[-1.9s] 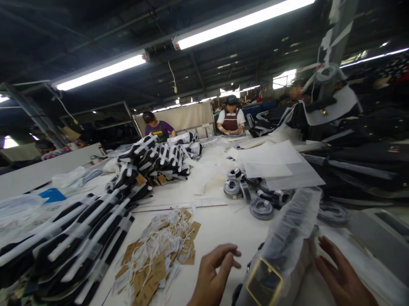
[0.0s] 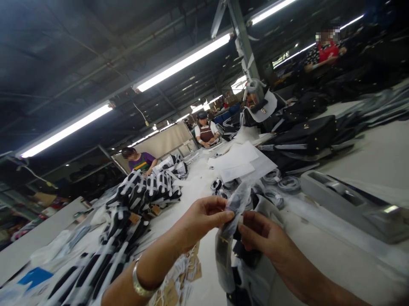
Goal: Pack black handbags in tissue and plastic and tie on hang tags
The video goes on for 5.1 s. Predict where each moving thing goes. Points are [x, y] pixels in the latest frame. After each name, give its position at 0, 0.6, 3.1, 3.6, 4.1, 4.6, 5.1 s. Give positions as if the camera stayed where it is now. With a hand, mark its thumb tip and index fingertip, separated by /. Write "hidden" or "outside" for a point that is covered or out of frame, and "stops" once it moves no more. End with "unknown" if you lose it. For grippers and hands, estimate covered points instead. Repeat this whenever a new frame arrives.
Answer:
black handbag in tissue with gold-buckle strap: [248, 251] [248, 250] hidden hidden [225, 243] stops
coiled strap in plastic wrap: [235, 212] [237, 213] hidden hidden [202, 227] stops
white paper band: hidden hidden hidden [299, 207] [299, 207] [292, 206] [297, 220]
left hand: [240, 214]/[235, 211] [240, 213]/[235, 221] unknown
right hand: [238, 223]/[233, 220] [238, 229]/[235, 218] [394, 200]/[381, 196] [311, 226]/[303, 226] [311, 220]/[308, 227] [298, 206]/[299, 210] [306, 212]/[297, 212]

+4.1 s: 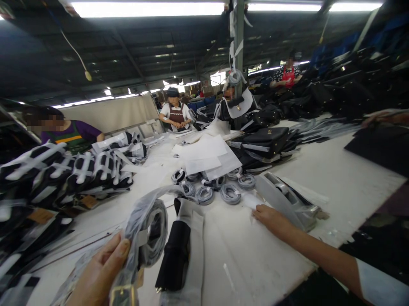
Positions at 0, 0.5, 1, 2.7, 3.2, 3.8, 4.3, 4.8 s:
black handbag in tissue with gold-buckle strap: [179, 253] [173, 260] [175, 257] [174, 298] [159, 278] [160, 296] [164, 298] [175, 284]
coiled strap in plastic wrap: [151, 231] [151, 233] [150, 232] [158, 221] [151, 230] [158, 226] [160, 227] [159, 215]
white paper band: [251, 202] [248, 203] [249, 215] [172, 209] [175, 228] [178, 251] [174, 256] [162, 232]
left hand: [136, 229]/[138, 222] [136, 236]/[146, 227] [135, 237]/[143, 223] [155, 242]/[166, 229] [154, 268]/[158, 230] [148, 256]/[151, 237] [149, 256]/[149, 236] [157, 250]/[159, 233]
right hand: [259, 214]/[255, 220] [254, 204]/[253, 206] [258, 209]/[250, 208] [153, 244]/[161, 254] unknown

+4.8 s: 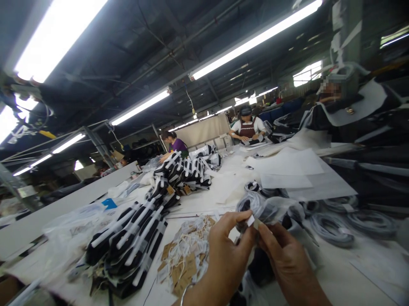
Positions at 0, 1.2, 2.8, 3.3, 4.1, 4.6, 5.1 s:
coiled strap in plastic wrap: [251, 207] [250, 209] hidden hidden [271, 213] [252, 211] [259, 216]
white paper band: [250, 221] [252, 223] hidden hidden [255, 224] [259, 227] [259, 230]
piece of clear tape: hidden hidden outside outside [310, 263] [259, 231] hidden
right hand: [256, 223]/[250, 221] [257, 228]/[249, 224] outside outside [324, 268]/[318, 265] [262, 235]/[268, 249] [266, 236]/[265, 247]

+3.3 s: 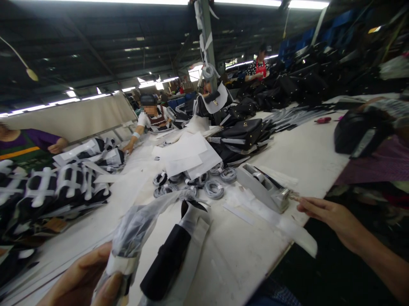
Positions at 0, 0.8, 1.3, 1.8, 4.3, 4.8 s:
black handbag in tissue with gold-buckle strap: hidden [156, 287] outside outside [155, 274] [155, 274]
coiled strap in plastic wrap: hidden [153, 224] [122, 240] [132, 242] hidden hidden
white paper band: hidden [139, 246] [140, 250] [140, 255] [166, 232] [166, 232]
piece of clear tape: [295, 197] [188, 263] [133, 266] hidden hidden hidden
right hand: [298, 201]/[294, 201] [196, 264]/[196, 256] [131, 276]/[148, 281] [138, 273]/[146, 279] unknown

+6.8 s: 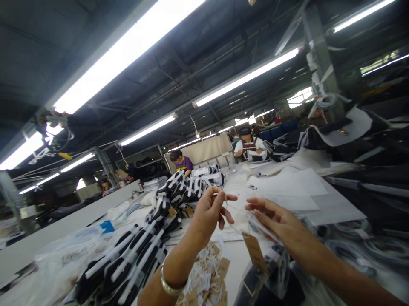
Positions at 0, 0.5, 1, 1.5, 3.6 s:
black handbag in tissue with gold-buckle strap: [268, 279] [268, 279] [268, 279] [268, 279] [245, 290]
brown hang tag with string: [254, 251] [255, 253] [256, 253] [221, 285] [227, 305]
left hand: [228, 189]/[224, 197] [230, 198]/[233, 186] [249, 198]/[251, 189] [252, 234]/[255, 222] outside/[229, 285]
right hand: [251, 208]/[245, 202] [254, 220]/[245, 208] [272, 236]/[257, 217] [290, 260]/[285, 265] [241, 295]/[228, 263]

